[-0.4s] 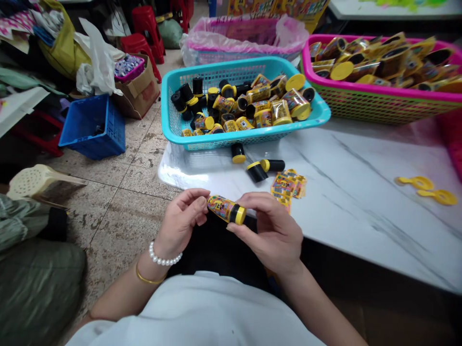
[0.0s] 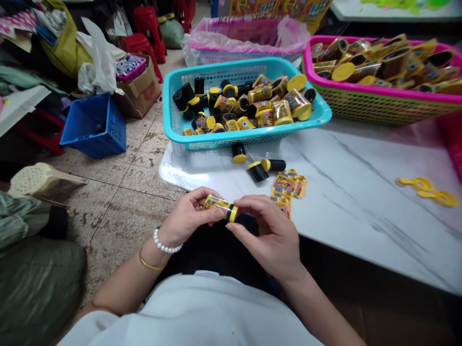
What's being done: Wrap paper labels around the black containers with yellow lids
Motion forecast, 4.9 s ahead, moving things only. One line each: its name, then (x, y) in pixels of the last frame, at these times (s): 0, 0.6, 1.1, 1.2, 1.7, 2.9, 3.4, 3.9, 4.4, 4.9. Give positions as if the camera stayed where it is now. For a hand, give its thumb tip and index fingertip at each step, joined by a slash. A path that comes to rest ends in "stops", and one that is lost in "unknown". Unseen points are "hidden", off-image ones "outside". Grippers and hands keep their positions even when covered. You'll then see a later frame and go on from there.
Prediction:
black container with yellow lid: (224, 209) (221, 212) (228, 221) (228, 219) (227, 217) (226, 221) (233, 193) hidden hidden hidden
yellow printed label: (218, 205) (216, 208) (226, 219) (226, 217) (224, 216) (224, 218) (232, 191) hidden hidden hidden
left hand: (227, 210)/(222, 203) (225, 207)/(223, 212) (231, 209)/(227, 224) (230, 205)/(227, 219) (233, 226)/(239, 214) (230, 208)/(226, 223) (242, 168)/(237, 193) (214, 181)/(212, 179) (196, 174)/(197, 175) (197, 99)/(200, 106)
right hand: (229, 220)/(232, 207) (228, 224)/(227, 207) (232, 229)/(232, 215) (230, 231)/(232, 211) (233, 221)/(232, 215) (235, 227)/(230, 221) (243, 204)/(233, 201) (277, 117)/(268, 113) (229, 165)/(231, 162) (231, 163)/(234, 173)

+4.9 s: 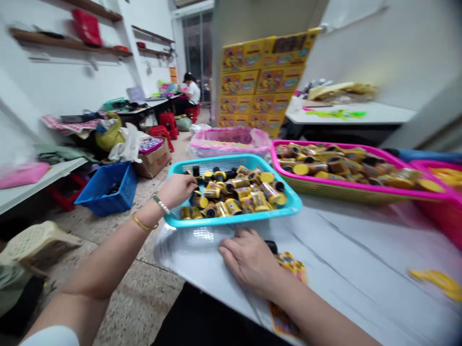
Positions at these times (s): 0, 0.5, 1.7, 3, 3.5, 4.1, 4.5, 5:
black container with yellow lid: hidden hidden (194, 246) (218, 250) stops
yellow printed label: hidden hidden (280, 314) (265, 331) (224, 322) (226, 341) outside (216, 329)
black container with yellow lid: (227, 242) (230, 253) stops
left hand: (192, 187)/(195, 190) (188, 198)/(195, 192) (193, 244)/(195, 222) (223, 291)/(217, 289) (217, 321)/(216, 333) (220, 323)/(212, 335) (222, 329)/(214, 336) (210, 329)/(212, 331)
right hand: (221, 247)/(225, 257) (241, 228)/(242, 237) (291, 326)/(284, 308) (281, 337)/(270, 330) (248, 331)/(247, 289) (228, 339)/(224, 339) (221, 337)/outside (223, 326)/outside

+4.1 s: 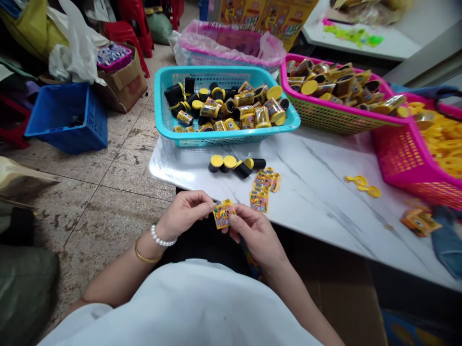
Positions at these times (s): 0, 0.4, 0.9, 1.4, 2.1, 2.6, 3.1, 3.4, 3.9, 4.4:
black container with yellow lid: (216, 163) (216, 163) (216, 163) (216, 163) (210, 165) (217, 175) (216, 184) (217, 189) (219, 187) (257, 154)
yellow printed label: (224, 214) (217, 220) (216, 210) (210, 208) (188, 189) (194, 181) (195, 182) (196, 185) (199, 186) (232, 144)
left hand: (220, 206)/(212, 213) (221, 209)/(213, 215) (212, 209)/(213, 211) (204, 205)/(204, 206) (186, 186)/(187, 190) (193, 179)/(188, 183) (194, 178)/(193, 184) (196, 180)/(194, 186) (197, 181)/(196, 189) (224, 134)/(222, 140)
right hand: (227, 212)/(220, 216) (220, 213)/(224, 225) (221, 208)/(222, 223) (214, 207)/(214, 217) (209, 167)/(207, 150) (215, 174)/(217, 164) (212, 192)/(216, 173) (214, 191)/(215, 180) (214, 192)/(220, 179) (248, 167)/(261, 136)

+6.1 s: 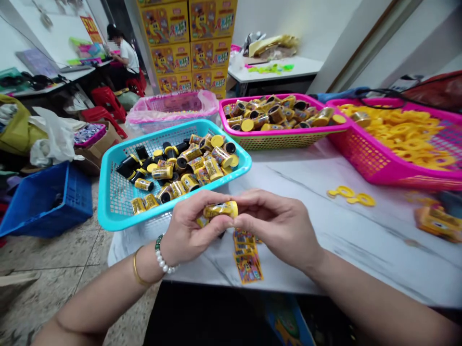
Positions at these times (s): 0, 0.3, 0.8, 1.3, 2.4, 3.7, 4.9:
black container with yellow lid: (222, 210) (220, 209) (233, 226) (213, 171) (171, 180) stops
yellow printed label: (219, 210) (215, 207) (230, 223) (210, 170) (171, 180) stops
black container with yellow lid: (194, 234) (194, 234) (194, 234) (194, 234) (194, 234) (194, 234) (201, 289)
yellow printed label: hidden hidden hidden (217, 291) (240, 282) (186, 323) (153, 326)
left hand: (234, 224)/(233, 206) (228, 207)/(225, 202) (231, 207)/(226, 203) (177, 187)/(188, 167) (214, 282)/(211, 282) (192, 309)/(195, 307) (169, 293)/(176, 291)
right hand: (230, 220)/(229, 208) (234, 220)/(235, 206) (235, 231)/(231, 221) (202, 190)/(197, 178) (247, 271)/(245, 275) (201, 308)/(210, 337) (198, 303)/(200, 279)

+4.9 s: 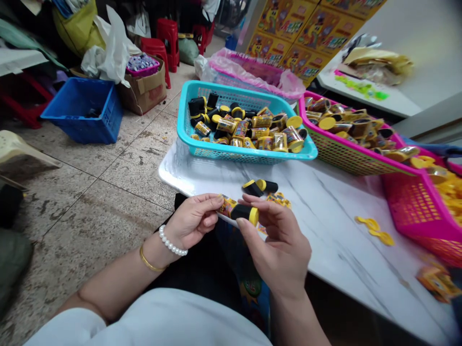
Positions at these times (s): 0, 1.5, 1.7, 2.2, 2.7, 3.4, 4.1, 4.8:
black container with yellow lid: (245, 213) (236, 220) (238, 219) (240, 219) (240, 215) (243, 213) (244, 201) (250, 136)
yellow printed label: (227, 207) (232, 216) (235, 215) (238, 215) (238, 211) (240, 211) (242, 198) (251, 134)
left hand: (231, 200)/(223, 206) (244, 222)/(242, 216) (251, 218)/(242, 217) (251, 197)/(233, 215) (258, 207)/(239, 219) (255, 219)/(250, 208) (256, 184)/(238, 197) (245, 187)/(239, 196)
right hand: (241, 220)/(253, 205) (240, 230)/(246, 221) (241, 224)/(243, 216) (240, 226)/(245, 217) (244, 222)/(248, 217) (248, 218)/(246, 215) (247, 203)/(248, 195) (285, 161)/(281, 152)

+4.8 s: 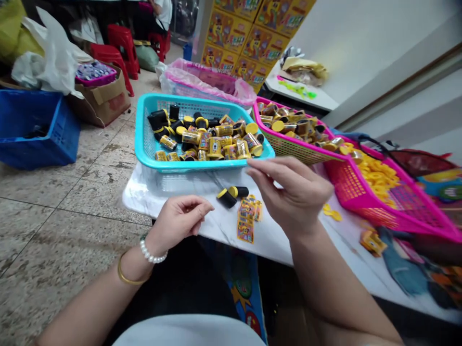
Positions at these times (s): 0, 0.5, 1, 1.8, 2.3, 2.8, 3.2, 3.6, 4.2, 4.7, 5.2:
black container with yellow lid: (226, 198) (226, 198) (226, 198) (226, 198) (226, 198) (232, 210) (240, 225) (233, 227) (221, 234) (218, 236) (222, 230)
yellow printed label: (245, 233) (251, 230) (239, 239) (222, 248) (208, 236) (201, 237) (204, 227) (213, 227) (207, 231) (216, 238) (220, 230)
left hand: (216, 205)/(213, 213) (231, 215)/(223, 223) (234, 240)/(229, 239) (208, 239)/(210, 243) (206, 239)/(203, 238) (203, 231)/(197, 229) (207, 221)/(200, 223) (214, 222)/(207, 222) (222, 239)/(213, 220) (223, 230)/(221, 226) (227, 225)/(220, 224)
right hand: (247, 174)/(242, 166) (256, 230)/(253, 230) (241, 239)/(237, 241) (229, 243)/(227, 261) (210, 238)/(211, 252) (222, 198)/(215, 195) (239, 230)/(235, 207) (232, 232)/(235, 218) (219, 245)/(224, 222) (225, 246)/(228, 237) (231, 229)/(226, 226)

